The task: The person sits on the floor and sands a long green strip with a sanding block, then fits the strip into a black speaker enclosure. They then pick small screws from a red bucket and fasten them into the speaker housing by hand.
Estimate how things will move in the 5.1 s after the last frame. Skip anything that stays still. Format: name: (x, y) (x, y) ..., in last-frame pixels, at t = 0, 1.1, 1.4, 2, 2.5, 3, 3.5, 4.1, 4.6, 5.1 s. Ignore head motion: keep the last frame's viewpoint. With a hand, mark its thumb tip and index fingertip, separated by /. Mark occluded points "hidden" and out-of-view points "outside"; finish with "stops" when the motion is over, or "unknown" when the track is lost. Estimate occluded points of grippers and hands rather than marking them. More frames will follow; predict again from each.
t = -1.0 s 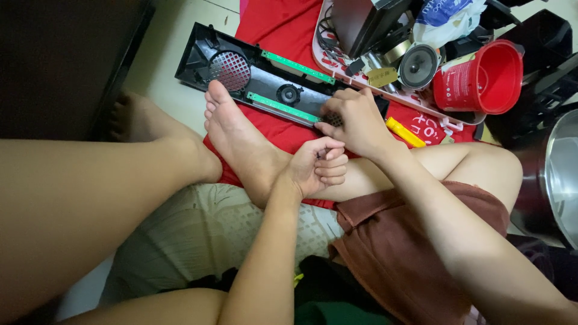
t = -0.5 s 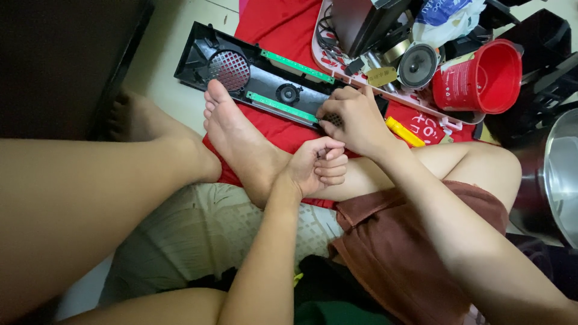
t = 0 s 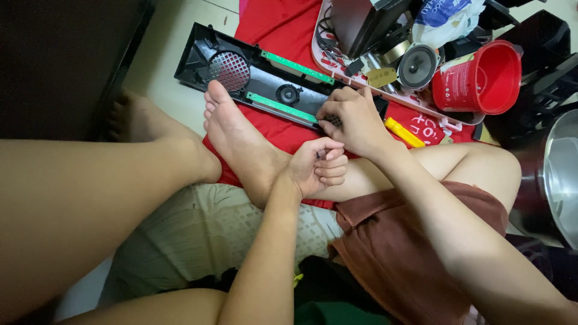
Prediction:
left hand: (339, 143)/(325, 156) (337, 142)/(325, 155) (337, 143)/(326, 155) (337, 142)/(326, 155) (336, 142)/(326, 155) (337, 141)/(327, 155) (335, 140)/(326, 153) (330, 121)/(340, 128) (320, 118)/(335, 122) (336, 123)/(345, 126)
right hand: (322, 126)/(327, 122) (320, 122)/(327, 119) (321, 124)/(327, 119) (320, 124)/(326, 118) (321, 123)/(325, 117) (321, 124)/(325, 117) (319, 119)/(326, 116) (325, 146)/(329, 134) (325, 149)/(333, 150) (347, 133)/(353, 138)

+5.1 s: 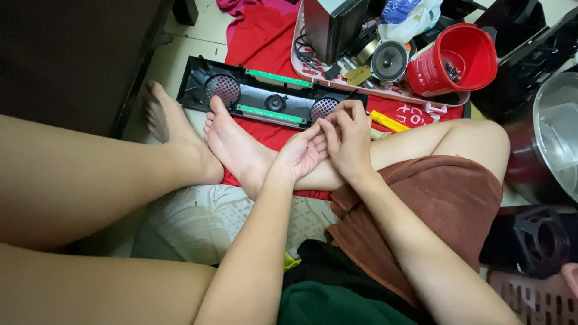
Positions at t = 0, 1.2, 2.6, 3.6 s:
left hand: (321, 120)/(330, 123) (321, 124)/(327, 126) (322, 129)/(321, 137) (274, 130)/(278, 136)
right hand: (321, 120)/(327, 124) (322, 133)/(322, 130) (325, 136)/(324, 131) (255, 101)/(254, 98)

